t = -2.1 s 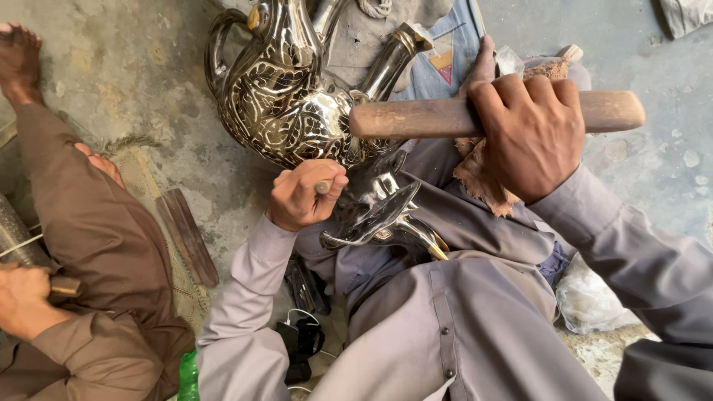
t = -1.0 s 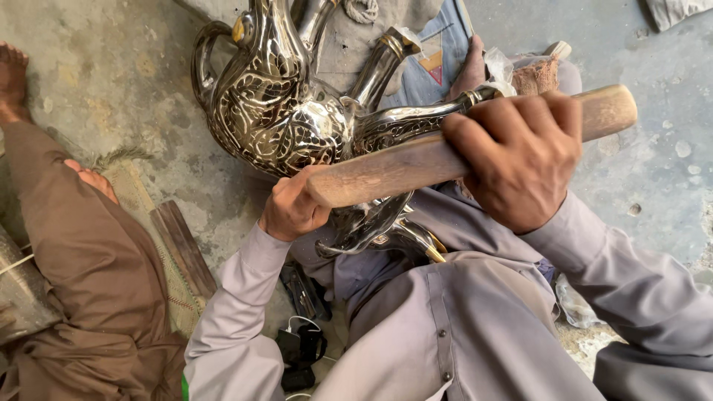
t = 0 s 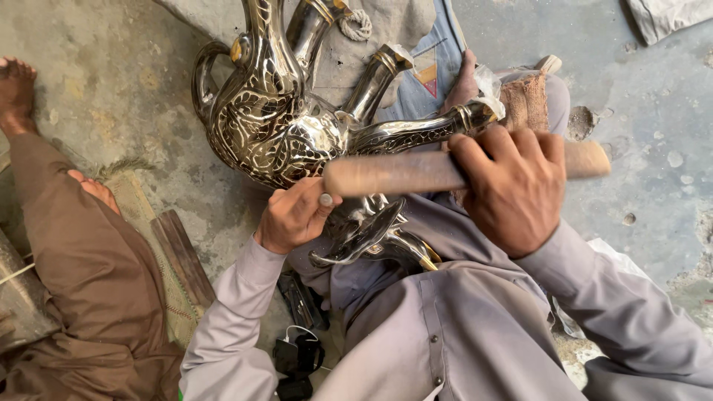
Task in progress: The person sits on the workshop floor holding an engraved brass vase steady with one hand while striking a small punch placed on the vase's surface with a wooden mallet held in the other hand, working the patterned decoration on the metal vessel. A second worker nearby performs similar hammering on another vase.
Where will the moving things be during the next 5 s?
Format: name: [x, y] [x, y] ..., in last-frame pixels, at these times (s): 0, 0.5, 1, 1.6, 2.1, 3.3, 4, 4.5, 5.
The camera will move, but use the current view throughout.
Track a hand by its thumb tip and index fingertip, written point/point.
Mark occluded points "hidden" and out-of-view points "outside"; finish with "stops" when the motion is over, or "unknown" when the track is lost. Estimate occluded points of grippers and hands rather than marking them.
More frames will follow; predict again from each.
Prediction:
flat wooden mallet stick: [468, 168] [511, 87] [525, 50] [479, 50] [491, 26] [486, 6] outside outside outside
small engraving punch: [326, 199] [316, 123] [333, 137] [325, 130] [318, 125] hidden hidden hidden [275, 68]
left hand: [331, 194]/[326, 182] [341, 131]/[322, 110] [356, 133]/[338, 122] [343, 127]/[327, 107] [341, 126]/[326, 106] [337, 115]/[319, 89] [328, 101]/[312, 75] [325, 92]/[314, 67] [293, 71]/[276, 50]
right hand: [465, 168]/[462, 142] [512, 135]/[535, 90] [484, 92]/[510, 26] [488, 60]/[484, 1] [478, 45]/outside [486, 10]/outside outside outside outside

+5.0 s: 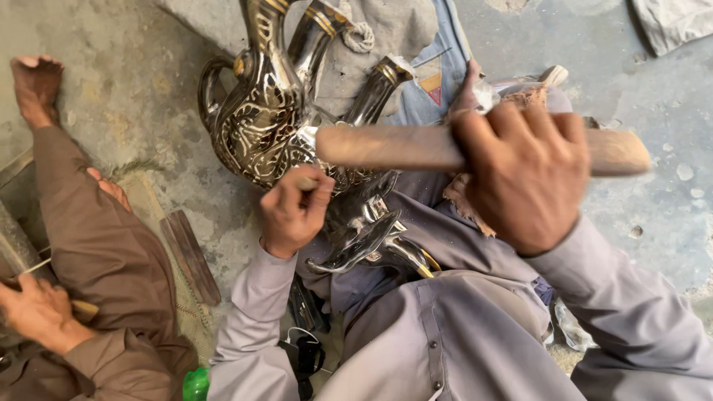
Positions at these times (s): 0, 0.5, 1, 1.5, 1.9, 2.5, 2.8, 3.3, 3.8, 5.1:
flat wooden mallet stick: [481, 149] [514, 111] [518, 101] [532, 95] [499, 53] [462, 40] [439, 42] [472, 29] [438, 68] [463, 70]
small engraving punch: [308, 184] [209, 180] [281, 133] [341, 99] [362, 85] [362, 81] [367, 73] [364, 82] hidden [375, 90]
left hand: [320, 183]/[309, 173] [227, 173]/[206, 166] [305, 136]/[281, 113] [355, 117]/[343, 83] [371, 109]/[361, 68] [370, 101]/[360, 67] [376, 93]/[367, 62] [373, 97]/[367, 65] [377, 93]/[371, 61] [381, 104]/[378, 78]
right hand: [475, 143]/[469, 127] [487, 144]/[512, 125] [492, 133]/[511, 114] [493, 129]/[521, 96] [459, 99]/[491, 66] [463, 94]/[482, 41] [477, 94]/[498, 50] [474, 86]/[501, 32] [471, 95]/[486, 42] [481, 127]/[495, 80]

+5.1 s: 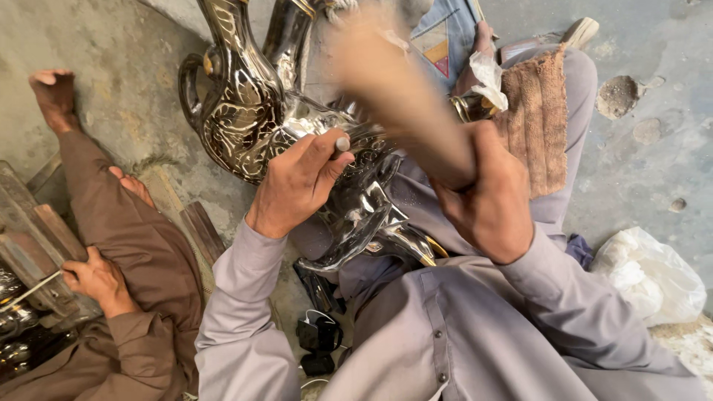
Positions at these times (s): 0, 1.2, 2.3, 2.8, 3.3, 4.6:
flat wooden mallet stick: [426, 125] [415, 142] [375, 180] [363, 178] [379, 172] [543, 106]
small engraving punch: [340, 147] [325, 156] hidden hidden hidden [255, 211]
left hand: [347, 160]/[342, 136] [347, 157]/[334, 149] [332, 182]/[326, 164] [326, 186]/[327, 169] [326, 186]/[329, 171] [272, 204]/[251, 197]
right hand: [447, 178]/[456, 138] [455, 179]/[464, 138] [432, 183]/[409, 136] [428, 182]/[414, 138] [430, 171]/[427, 125] [499, 156]/[514, 137]

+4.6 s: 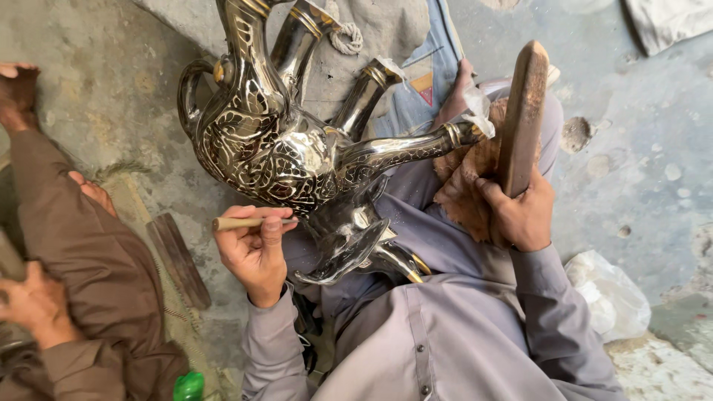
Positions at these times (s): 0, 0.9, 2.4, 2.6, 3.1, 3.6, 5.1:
flat wooden mallet stick: [519, 139] [515, 135] [551, 155] [547, 151] [542, 149] [533, 140] [529, 134]
small engraving punch: [254, 222] [276, 189] [443, 118] [439, 117] [436, 115] [430, 114] hidden
left hand: [272, 216]/[250, 208] [314, 197]/[287, 170] [425, 142]/[457, 93] [422, 141]/[451, 97] [418, 140]/[438, 104] [418, 137]/[433, 101] [286, 304]/[279, 301]
right hand: [481, 181]/[494, 164] [491, 179]/[508, 150] [556, 177]/[579, 132] [553, 180]/[574, 134] [546, 176]/[563, 134] [538, 175]/[554, 139] [498, 164]/[516, 138]

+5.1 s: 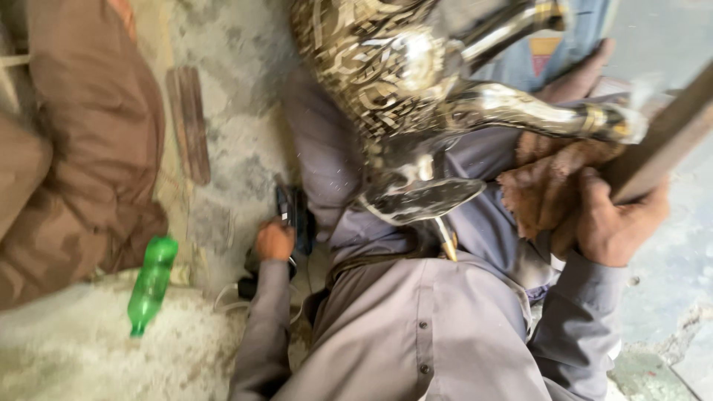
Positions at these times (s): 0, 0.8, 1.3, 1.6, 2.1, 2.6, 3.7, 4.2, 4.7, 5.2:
flat wooden mallet stick: [646, 158] [660, 148] [640, 161] [619, 175] [598, 186] [657, 185] [630, 183] [708, 193] [622, 193] [628, 189]
small engraving punch: hidden [428, 75] [492, 81] [514, 109] [522, 115] [529, 116] [524, 115] [519, 115] stops
left hand: [291, 216]/[285, 210] [435, 87]/[430, 64] [490, 114]/[504, 75] [488, 124]/[527, 86] [487, 122]/[526, 104] [496, 129]/[532, 103] [493, 128]/[527, 100] stops
right hand: [592, 174]/[626, 156] [602, 173]/[635, 164] [587, 197]/[622, 179] [601, 204]/[647, 178] [588, 216]/[627, 177] [591, 207]/[650, 180] [613, 200]/[659, 177] [630, 204]/[698, 176] [604, 219]/[645, 183] [621, 205]/[666, 188]

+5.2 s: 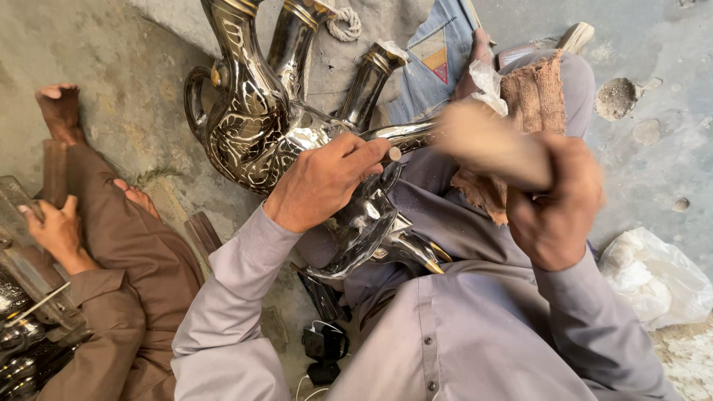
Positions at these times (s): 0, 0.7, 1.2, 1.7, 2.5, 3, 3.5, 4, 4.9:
flat wooden mallet stick: [515, 158] [514, 155] [533, 139] [558, 142] [510, 156] [545, 140] [525, 141] [559, 90] [505, 99]
small engraving punch: [390, 156] [376, 148] [387, 147] [397, 151] [402, 147] [404, 145] [356, 130] [354, 137] [352, 135]
left hand: [377, 170]/[385, 144] [378, 161]/[379, 135] [369, 160]/[385, 132] [380, 165]/[394, 136] [384, 161]/[399, 136] [389, 159]/[401, 132] [367, 147]/[358, 121] [361, 155]/[350, 125] [356, 153]/[348, 124]
right hand: [523, 172]/[536, 145] [524, 180]/[534, 141] [534, 163]/[550, 134] [501, 169]/[527, 145] [518, 176]/[528, 152] [513, 176]/[533, 153] [528, 169]/[539, 145] [506, 138]/[526, 90] [510, 109]/[493, 81]

